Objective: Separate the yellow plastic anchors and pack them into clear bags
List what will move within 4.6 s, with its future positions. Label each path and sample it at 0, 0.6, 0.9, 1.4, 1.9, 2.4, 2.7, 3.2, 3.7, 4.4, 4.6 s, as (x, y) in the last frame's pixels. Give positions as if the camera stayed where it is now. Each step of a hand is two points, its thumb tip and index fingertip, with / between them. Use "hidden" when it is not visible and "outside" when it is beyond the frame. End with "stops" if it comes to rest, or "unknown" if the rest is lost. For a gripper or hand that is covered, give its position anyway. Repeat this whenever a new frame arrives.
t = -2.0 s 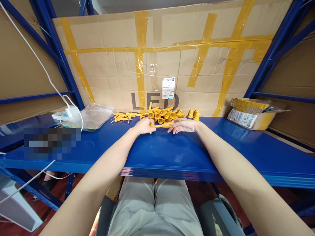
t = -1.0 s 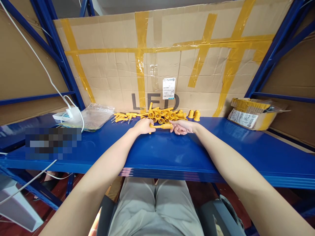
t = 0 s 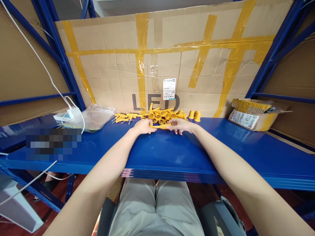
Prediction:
yellow plastic corkscrew with sleeve: (162, 127) (162, 126) (162, 126) (162, 126) (162, 126) (162, 125) (167, 113) (174, 103) (173, 110) stops
left hand: (156, 130)/(152, 128) (157, 130)/(152, 128) (157, 130)/(153, 128) (157, 130)/(152, 128) (158, 130)/(152, 127) (158, 130)/(153, 127) (155, 118)/(152, 114) (155, 125)/(153, 129) stops
right hand: (165, 127)/(168, 126) (165, 130)/(167, 127) (164, 130)/(168, 130) (167, 124)/(168, 125) (168, 124)/(170, 127) (168, 123)/(170, 124) (177, 109)/(179, 108) (176, 108)/(174, 103) (192, 108)/(190, 103) (194, 120)/(195, 117) (194, 121)/(194, 120)

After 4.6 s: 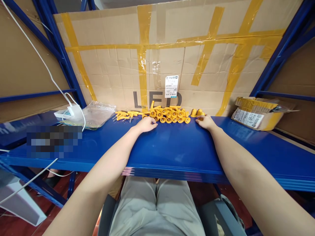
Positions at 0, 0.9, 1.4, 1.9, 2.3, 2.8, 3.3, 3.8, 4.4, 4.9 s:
yellow T-handle corkscrew: (121, 117) (121, 117) (120, 118) (124, 111) (146, 119) (149, 125) (151, 127) (154, 125) stops
yellow plastic flared sleeve: (193, 113) (193, 113) (193, 113) (193, 113) (192, 108) (171, 124) (170, 125) stops
left hand: (157, 125)/(155, 128) (128, 118)/(127, 111) (127, 121)/(128, 116) (127, 109)/(127, 110) (150, 120)/(147, 121) (152, 127)/(147, 122) (147, 129)/(149, 127) (154, 129)/(153, 126) stops

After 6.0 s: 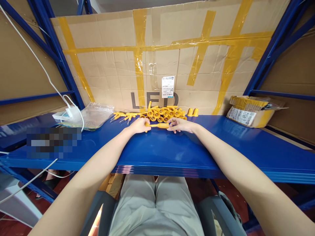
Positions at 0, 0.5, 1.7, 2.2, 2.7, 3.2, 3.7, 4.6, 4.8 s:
yellow T-handle corkscrew: (152, 125) (152, 125) (153, 124) (153, 125) (153, 125) (153, 124) (154, 122) (161, 99) (159, 108)
yellow plastic flared sleeve: (164, 125) (164, 126) (165, 124) (165, 125) (166, 124) (166, 124) (166, 121) (166, 102) (165, 108)
left hand: (149, 128)/(149, 127) (149, 128)/(150, 127) (155, 128)/(149, 126) (155, 128)/(150, 126) (157, 128)/(150, 125) (157, 128)/(151, 126) (158, 126)/(153, 118) (151, 124)/(150, 122) (151, 124)/(150, 123)
right hand: (166, 131)/(167, 124) (166, 124)/(170, 127) (164, 129)/(164, 125) (163, 130)/(165, 128) (163, 129)/(165, 127) (163, 128)/(166, 128) (165, 122)/(166, 122) (166, 105)/(163, 101) (164, 110)/(161, 108)

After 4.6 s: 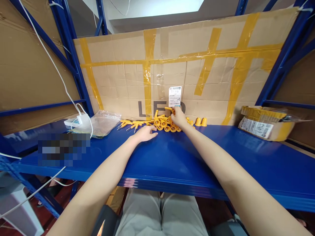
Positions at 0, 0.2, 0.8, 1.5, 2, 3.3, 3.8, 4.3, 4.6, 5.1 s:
yellow T-handle corkscrew: (168, 109) (166, 117) (167, 117) (167, 117) hidden hidden hidden hidden hidden hidden
yellow plastic flared sleeve: (174, 111) (172, 117) (174, 118) (174, 118) hidden hidden hidden hidden hidden hidden
yellow T-handle corkscrew: (136, 124) (136, 124) (136, 124) (136, 124) (136, 124) (147, 132) (153, 135) (156, 136) (158, 135) (158, 135)
yellow plastic flared sleeve: (198, 121) (198, 121) (198, 121) (199, 122) (200, 124) (201, 119) (180, 126) (175, 131) (171, 135) (171, 135)
left hand: (158, 133)/(156, 131) (158, 134)/(157, 132) (158, 135)/(158, 136) (158, 135)/(157, 137) (137, 130)/(135, 127) (144, 132)/(147, 130) (149, 137)/(150, 136) (152, 137)/(153, 136) (155, 137)/(156, 135) (156, 138)/(155, 136)
right hand: (173, 114)/(170, 110) (171, 119)/(168, 117) (197, 122)/(197, 117) (195, 124)/(194, 124) (195, 128)/(194, 127) (200, 123)/(202, 117) (183, 128)/(178, 124) unknown

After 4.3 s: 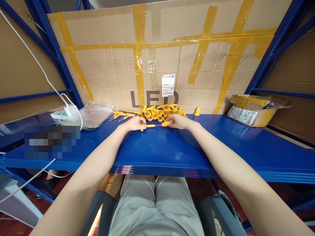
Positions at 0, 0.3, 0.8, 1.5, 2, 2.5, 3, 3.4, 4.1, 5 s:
yellow T-handle corkscrew: (149, 126) (151, 125) (151, 125) (151, 124) (151, 125) (151, 125) (151, 124) (151, 124) (150, 125) (150, 109)
yellow plastic flared sleeve: (167, 120) (163, 124) (162, 124) (163, 123) (163, 124) (164, 124) (163, 124) (163, 124) (162, 125) (168, 106)
left hand: (145, 127)/(146, 126) (148, 127)/(149, 126) (149, 128)/(149, 126) (149, 128)/(148, 126) (149, 128)/(149, 126) (150, 128)/(149, 127) (150, 128)/(149, 126) (154, 128)/(148, 126) (154, 128)/(148, 126) (146, 112)/(145, 112)

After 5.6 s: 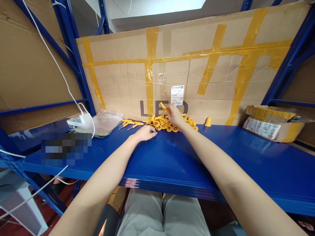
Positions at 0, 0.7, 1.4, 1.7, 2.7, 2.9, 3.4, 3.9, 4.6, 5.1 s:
yellow T-handle corkscrew: (163, 107) (170, 117) hidden hidden hidden hidden hidden hidden hidden hidden
yellow plastic flared sleeve: (170, 112) (176, 118) hidden hidden hidden hidden hidden hidden hidden hidden
yellow T-handle corkscrew: (137, 124) (137, 124) (137, 124) (137, 124) (137, 125) (140, 126) (145, 133) (157, 136) (160, 135) (161, 134)
yellow plastic flared sleeve: (208, 121) (208, 121) (208, 121) (209, 122) (210, 121) (210, 121) (209, 121) (204, 112) (178, 132) (174, 134)
left hand: (158, 134)/(155, 137) (158, 134)/(155, 137) (158, 134)/(156, 137) (158, 135)/(156, 138) (136, 131)/(137, 131) (141, 133)/(141, 133) (140, 132)/(143, 130) (151, 138)/(153, 136) (154, 137)/(155, 135) (157, 137)/(158, 135)
right hand: (170, 113)/(165, 108) (179, 106)/(177, 103) (202, 124)/(205, 120) (202, 125)/(205, 121) (207, 123)/(208, 124) (210, 125)/(210, 123) (208, 124)/(210, 120) (201, 117)/(203, 113) (180, 136)/(176, 131) (176, 137)/(171, 132)

